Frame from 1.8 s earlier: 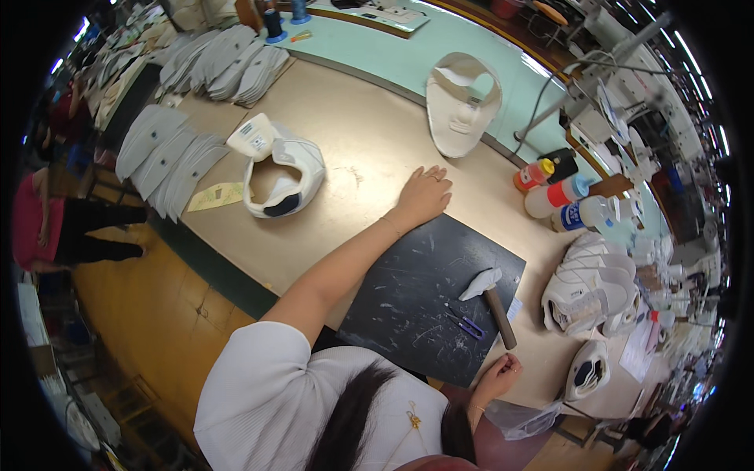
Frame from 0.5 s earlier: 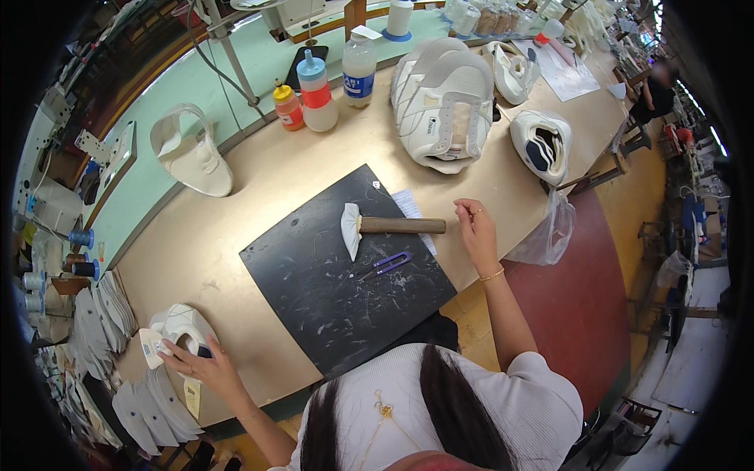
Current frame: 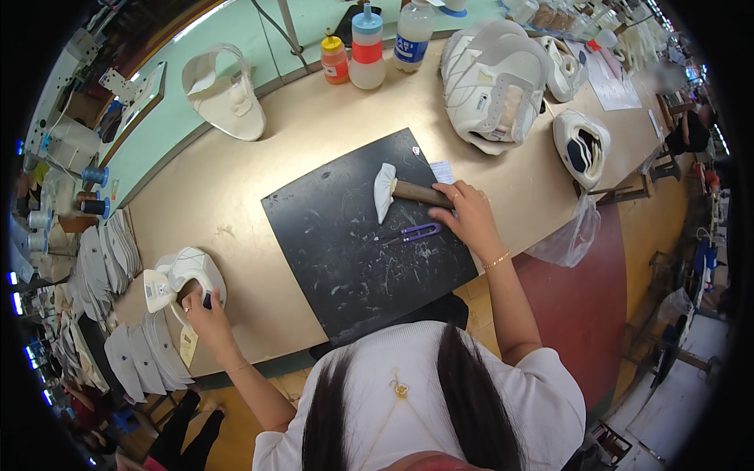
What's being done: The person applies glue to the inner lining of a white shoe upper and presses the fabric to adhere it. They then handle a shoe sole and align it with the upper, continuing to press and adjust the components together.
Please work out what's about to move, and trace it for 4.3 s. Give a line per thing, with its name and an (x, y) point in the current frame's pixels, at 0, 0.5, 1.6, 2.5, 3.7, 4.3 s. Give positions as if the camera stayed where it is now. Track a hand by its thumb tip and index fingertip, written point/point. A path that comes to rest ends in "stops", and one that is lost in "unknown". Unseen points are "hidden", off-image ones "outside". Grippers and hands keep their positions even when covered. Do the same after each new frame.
white shoe upper: (188, 280) (165, 278) (224, 290) (285, 378) (307, 371) (287, 392)
wooden-handled hammer with white-wrapped head: (409, 191) (503, 199) stops
left hand: (213, 291)/(199, 290) (145, 344)/(139, 323) (280, 269)/(297, 260) (240, 291)/(254, 264) (230, 291)/(247, 258) (226, 338)/(224, 285)
right hand: (435, 207)/(440, 190) (524, 203)/(530, 192) (219, 234)/(220, 218) (317, 333)/(306, 324) (295, 305)/(286, 291) (287, 331)/(283, 316)

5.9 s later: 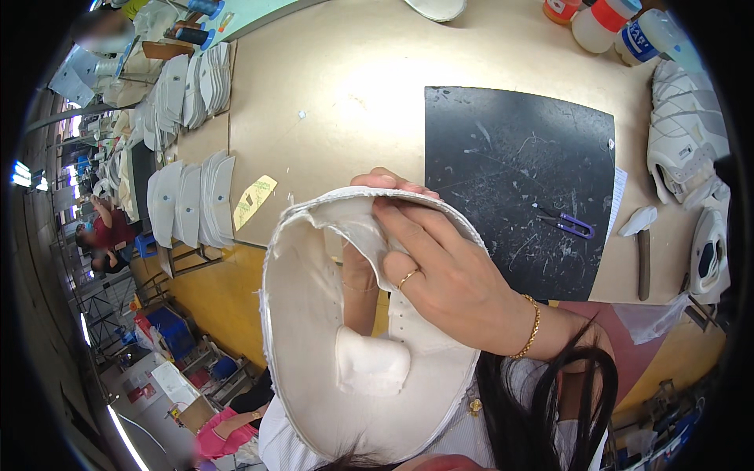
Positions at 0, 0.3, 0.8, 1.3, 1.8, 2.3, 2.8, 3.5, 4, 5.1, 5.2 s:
white shoe upper: (359, 336) (351, 336) (355, 323) (376, 313) (400, 304) (400, 298) (403, 298) (398, 301) (407, 305) (406, 322) (407, 325)
left hand: (343, 215)/(376, 184) (351, 220)/(379, 182) (339, 279)/(374, 149) (392, 211)/(389, 158) (408, 200)/(415, 184) (430, 199)/(425, 179) (431, 200)/(429, 190) (437, 202)/(434, 189) (439, 210)/(437, 197) (428, 210)/(429, 194) (430, 209)/(430, 193)
right hand: (406, 276)/(414, 264) (403, 281)/(407, 263) (395, 269)/(407, 262) (435, 285)/(428, 246) (437, 205)/(433, 193) (442, 205)/(441, 193) (443, 204)/(447, 182) (453, 211)/(452, 200) (449, 210)/(451, 204) (450, 210)/(459, 211) (450, 208)/(457, 209)

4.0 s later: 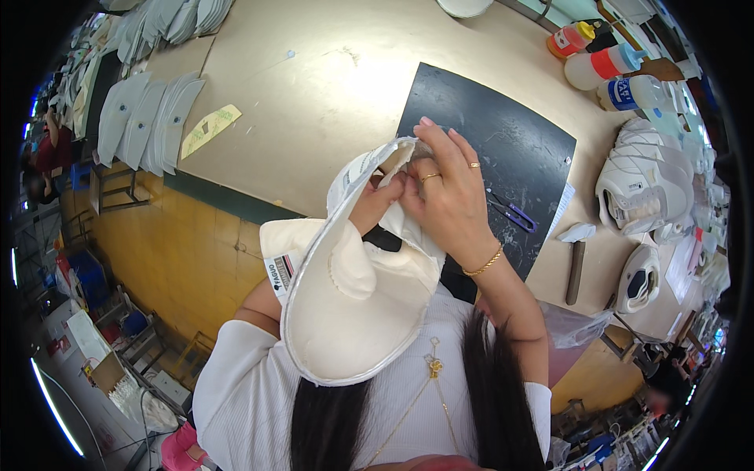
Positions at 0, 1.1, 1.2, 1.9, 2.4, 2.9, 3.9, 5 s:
white shoe upper: (351, 265) (352, 280) (353, 282) (348, 273) (350, 276) (350, 277) (340, 276) (336, 278)
left hand: (398, 178)/(397, 167) (391, 173)/(394, 160) (393, 173)/(396, 159) (396, 168)/(396, 161) (405, 177)/(407, 161) (407, 181)/(409, 172) (405, 180)/(407, 179) (400, 186)/(402, 180)
right hand: (414, 176)/(418, 170) (420, 173)/(427, 176) (420, 171)/(426, 174) (425, 185)/(431, 184) (421, 182)/(429, 177) (429, 184)/(440, 178) (426, 183)/(437, 176) (424, 172)/(428, 148)

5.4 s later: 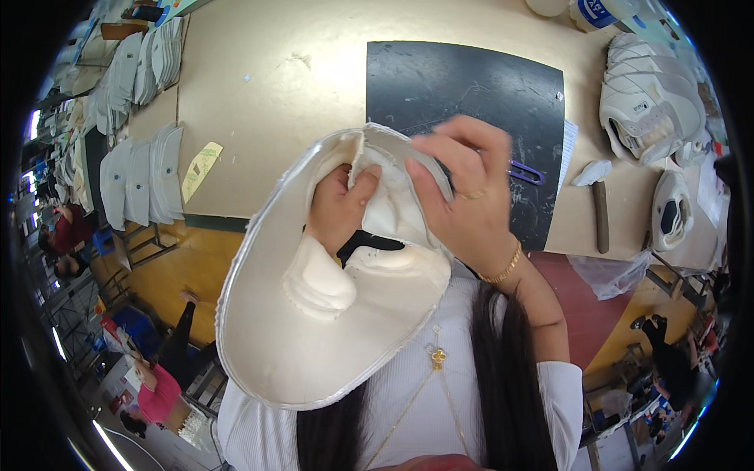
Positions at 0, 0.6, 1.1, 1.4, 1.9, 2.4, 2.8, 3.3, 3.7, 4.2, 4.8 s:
white shoe upper: (330, 271) (327, 274) (329, 276) (325, 275) (326, 275) (327, 280) (326, 277) (344, 282) (351, 288) stops
left hand: (375, 169)/(380, 165) (357, 193)/(355, 162) (376, 205)/(387, 201) (366, 213)/(381, 202) (336, 166)/(369, 132) (341, 165)/(359, 132) (355, 162)/(383, 146) (350, 155)/(379, 146) (352, 160)/(375, 157) (347, 159)/(378, 155) (358, 164)/(380, 162)
right hand: (405, 169)/(404, 141) (410, 198)/(389, 162) (411, 201)/(381, 164) (404, 204)/(373, 169) (401, 204)/(368, 165) (402, 197)/(365, 165) (413, 206)/(377, 175) (415, 195)/(406, 173) (386, 169)/(409, 162) (393, 158)/(411, 166) (380, 193)/(401, 195)

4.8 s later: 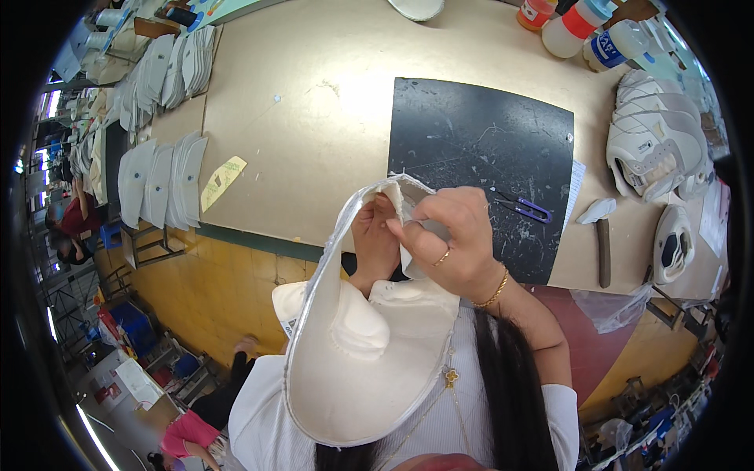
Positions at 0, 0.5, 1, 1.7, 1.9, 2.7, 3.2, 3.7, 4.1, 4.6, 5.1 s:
white shoe upper: (368, 313) (372, 317) (374, 320) (335, 333) (330, 327) (334, 305) (335, 305) (343, 322) (339, 292) (352, 321) (351, 321)
left hand: (381, 195)/(399, 195) (384, 194)/(397, 193) (367, 204)/(377, 178) (287, 241)/(330, 205) (288, 228)/(333, 191) (325, 199)/(355, 183) (332, 205)/(362, 188) (378, 217)/(390, 204) (357, 198)/(381, 189) (356, 209)/(378, 198) unknown
right hand: (400, 225)/(420, 228) (400, 206)/(419, 179) (391, 211)/(403, 185) (382, 264)/(373, 237) (381, 255)/(376, 224) (389, 217)/(404, 220) (404, 222)/(425, 229) (411, 219)/(434, 227) (413, 219)/(436, 203) (399, 240)/(421, 197) (421, 232)/(434, 220)

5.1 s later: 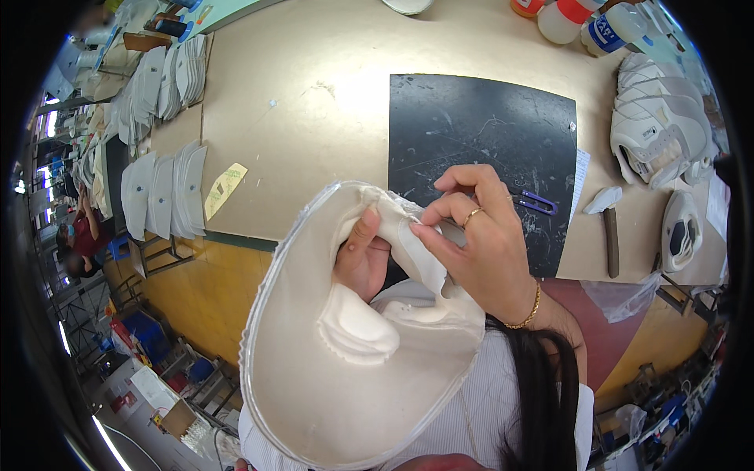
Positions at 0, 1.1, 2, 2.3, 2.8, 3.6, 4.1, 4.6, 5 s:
white shoe upper: (357, 325) (371, 333) (339, 295) (386, 247) (402, 251) (340, 271) (343, 274) (345, 279) (374, 281)
right hand: (424, 232)/(436, 220) (401, 228)/(415, 215) (414, 253)/(431, 191) (405, 195)/(416, 165) (407, 182)/(414, 168) (367, 217)/(369, 202) (363, 224)/(360, 205) (360, 228)/(357, 206) (386, 189)/(392, 177)

